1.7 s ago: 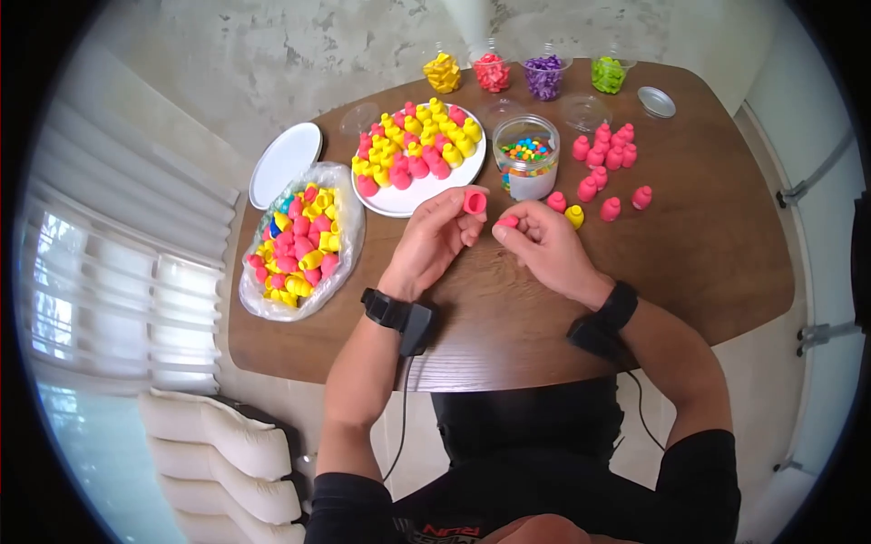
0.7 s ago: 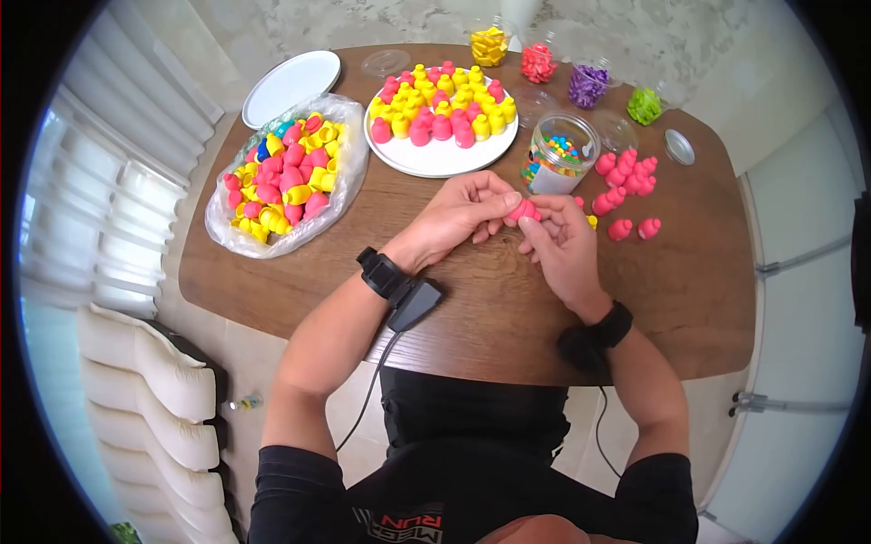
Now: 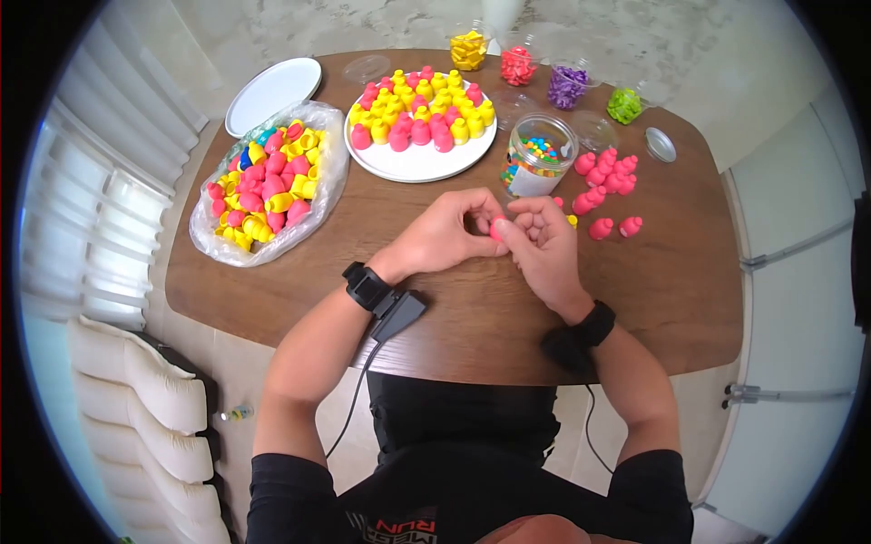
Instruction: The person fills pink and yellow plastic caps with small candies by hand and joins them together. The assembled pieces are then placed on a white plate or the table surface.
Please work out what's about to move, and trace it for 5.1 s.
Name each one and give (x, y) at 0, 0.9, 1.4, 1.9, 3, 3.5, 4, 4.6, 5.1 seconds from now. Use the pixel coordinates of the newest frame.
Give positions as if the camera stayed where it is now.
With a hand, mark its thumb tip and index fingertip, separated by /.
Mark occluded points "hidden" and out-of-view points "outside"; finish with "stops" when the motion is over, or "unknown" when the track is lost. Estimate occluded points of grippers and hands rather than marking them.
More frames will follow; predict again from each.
pink plastic capsule body: (497, 228) (509, 219) (554, 228) (577, 230) (613, 226) stops
pink plastic capsule body: (361, 137) (361, 137) (361, 137) (361, 137) (361, 137) (358, 138) (359, 125) (467, 227) (473, 230)
yellow plastic capsule: (572, 220) (572, 220) (572, 220) (591, 234) (612, 246) stops
left hand: (503, 246)/(500, 226) (508, 238)/(512, 212) (554, 248)/(562, 208) (586, 245)/(577, 202) (436, 102)/(420, 93) (355, 139)/(346, 116) (373, 127)/(351, 114) (466, 235)/(452, 207) (469, 240)/(464, 224)
right hand: (502, 222)/(507, 211) (479, 301)/(496, 301) (487, 307)/(497, 305) (474, 291)/(482, 289) (469, 275)/(469, 276) (471, 265)/(472, 275) (473, 254)/(469, 260) (466, 220)/(466, 218) (470, 221)/(471, 227)

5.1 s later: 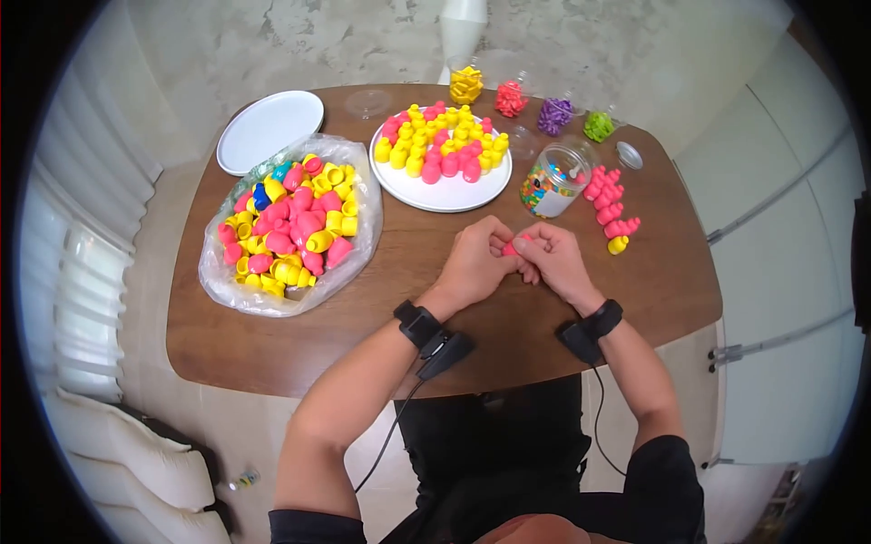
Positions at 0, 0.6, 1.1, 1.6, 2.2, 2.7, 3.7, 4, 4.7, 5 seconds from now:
pink plastic capsule body: (510, 249) (515, 250) (492, 205) (572, 153) (496, 235) (505, 242) (539, 233) (579, 242) (589, 226) (589, 226)
small pink plastic cap: (524, 241) (531, 237) (534, 243) (532, 248) (536, 224) (518, 236) hidden hidden hidden hidden
left hand: (518, 257)/(510, 244) (522, 266)/(518, 240) (508, 216)/(501, 195) (590, 161)/(583, 143) (506, 247)/(505, 225) (509, 252)/(501, 237) (552, 246)/(545, 229) (579, 256)/(582, 238) (609, 227)/(605, 201) (475, 143)/(467, 130)
right hand: (518, 240)/(515, 245) (537, 223)/(528, 239) (531, 250)/(530, 251) (527, 254)/(528, 257) (535, 228)/(528, 224) (517, 243)/(507, 235) (520, 325)/(533, 318) (521, 326)/(534, 317) (518, 321)/(526, 315) (521, 320)/(528, 314)

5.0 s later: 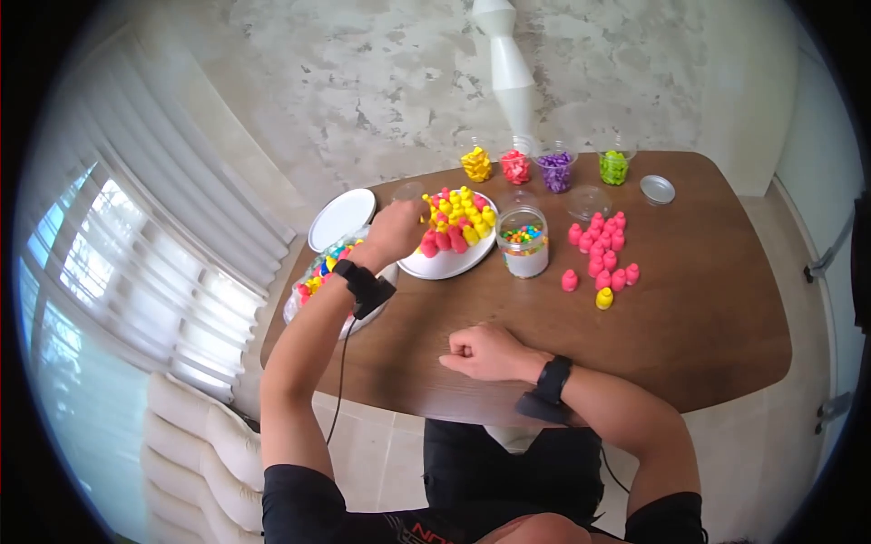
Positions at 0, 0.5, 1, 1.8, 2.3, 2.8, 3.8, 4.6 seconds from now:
pink plastic capsule body: (429, 248) hidden hidden (486, 308) (489, 307) (484, 303) (498, 211) (453, 286)
left hand: (428, 225)/(425, 216) (437, 266)/(424, 257) (434, 252)/(425, 246) (469, 314)/(466, 301) (473, 313)/(475, 304) (468, 310)/(470, 295) (511, 219)/(509, 202) (462, 291)/(464, 283)
right hand: (445, 362)/(464, 361) (442, 359)/(462, 358) (445, 344)/(461, 350) (468, 300)/(476, 299) (475, 295)/(478, 298) (477, 291)/(478, 296) (468, 313)/(477, 313) (474, 291)/(477, 303)

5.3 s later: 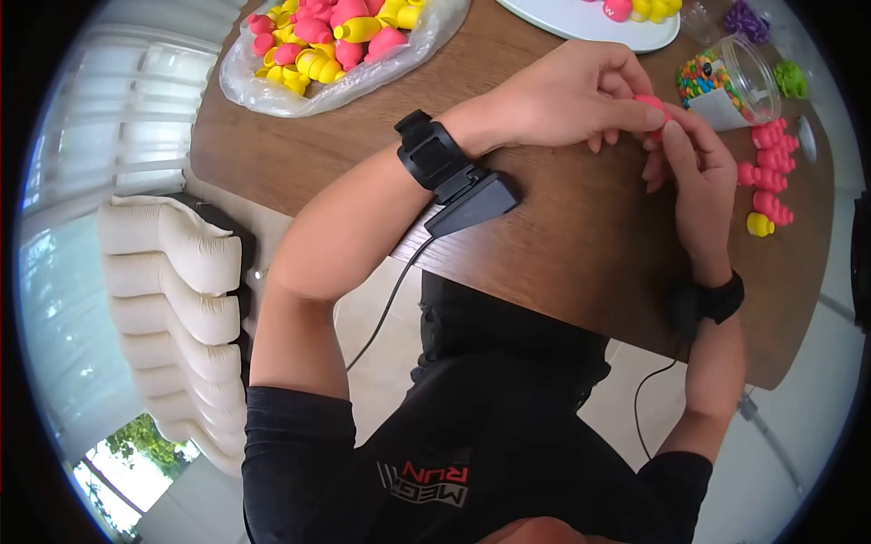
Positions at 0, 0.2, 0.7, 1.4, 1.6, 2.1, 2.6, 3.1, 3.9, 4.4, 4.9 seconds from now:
pink plastic capsule body: (649, 109) (648, 113) (650, 121) (646, 123) (647, 140) (640, 93) (611, 106) (742, 208) (759, 186) stops
small pink plastic cap: (661, 120) (666, 116) (672, 127) (664, 130) (666, 140) hidden hidden hidden hidden hidden hidden
left hand: (656, 122)/(646, 111) (662, 112)/(654, 109) (663, 104)/(653, 116) (658, 145)/(651, 127) (648, 168)/(654, 142) (649, 123)/(646, 98) (622, 135)/(632, 108) (742, 234)/(757, 225) (733, 254)/(748, 231) (757, 45)/(747, 28) outside
right hand: (668, 122)/(651, 106) (669, 128)/(657, 105) (670, 141)/(664, 112) (671, 131)/(661, 120) (677, 134)/(668, 122) (669, 131)/(655, 143) (621, 217)/(626, 219) (618, 232)/(622, 227) (608, 214)/(611, 190) (620, 223)/(623, 224) (622, 208)/(621, 206)

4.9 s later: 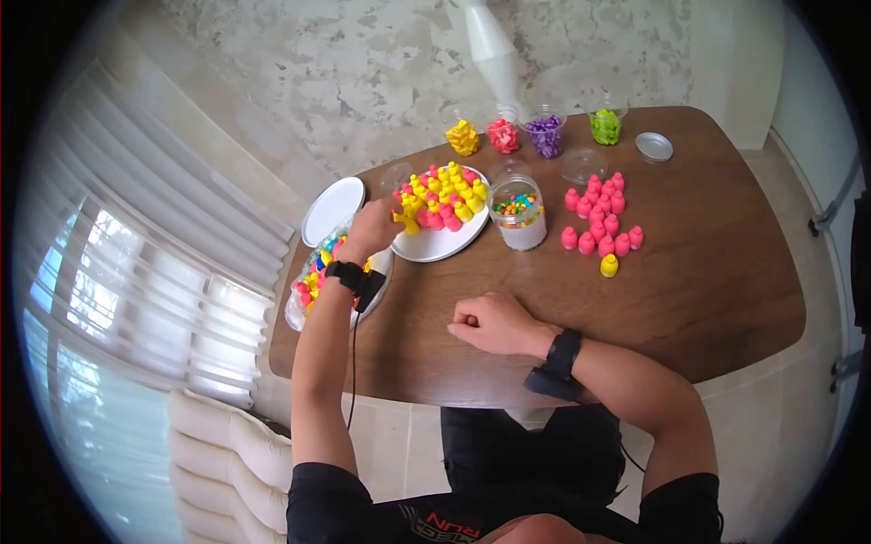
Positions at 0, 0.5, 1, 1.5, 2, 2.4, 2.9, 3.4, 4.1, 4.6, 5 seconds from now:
yellow plastic capsule body: (411, 227) (408, 226) (427, 258) (459, 289) (468, 287) (466, 286) (466, 285) (443, 252) (489, 195) (454, 263) (465, 277)
left hand: (402, 226)/(397, 215) (415, 237)/(402, 225) (440, 260)/(432, 256) (464, 297)/(457, 267) (472, 299)/(469, 286) (471, 296)/(472, 284) (469, 296)/(471, 280) (447, 255)/(447, 244) (495, 198)/(494, 189) (445, 249)/(461, 256) (460, 264)/(464, 269)
right hand: (455, 327)/(465, 328) (450, 325)/(463, 325) (462, 294)/(466, 295) (459, 294)/(465, 284) (467, 288)/(473, 285) (471, 274)/(471, 275) (473, 273)/(471, 274) (468, 285)/(475, 282) (469, 291)/(475, 288) (468, 287)/(471, 276) (468, 282)/(475, 270)

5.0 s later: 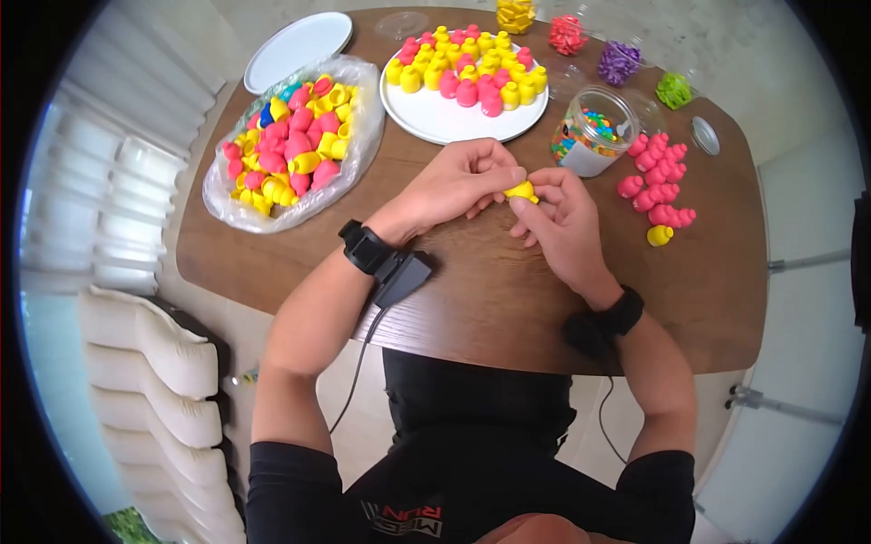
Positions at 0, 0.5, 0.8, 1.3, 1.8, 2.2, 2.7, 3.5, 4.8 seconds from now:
yellow plastic capsule body: (517, 190) (518, 187) (520, 191) (520, 188) (523, 190) (504, 162) (568, 162) (641, 222) (637, 218)
small yellow plastic cap: (529, 194) (534, 189) (535, 196) (538, 190) (518, 166) (501, 147) (568, 148) hidden (640, 210)
pink plastic capsule: (467, 94) (467, 94) (467, 94) (467, 94) (467, 94) (467, 94) hidden hidden (496, 167)
left hand: (523, 173)/(515, 178) (523, 181)/(518, 182) (521, 179)/(514, 183) (520, 187)/(518, 181) (526, 220)/(532, 185) (513, 175)/(517, 151) (576, 185)/(583, 157) (638, 221)/(654, 212) (513, 183)/(512, 161)
right hand: (519, 199)/(526, 184) (526, 195)/(529, 184) (520, 201)/(524, 184) (525, 194)/(524, 194) (526, 199)/(532, 202) (519, 211)/(523, 220) (510, 257)/(519, 258) (509, 248)/(515, 243) (524, 200)/(525, 190)

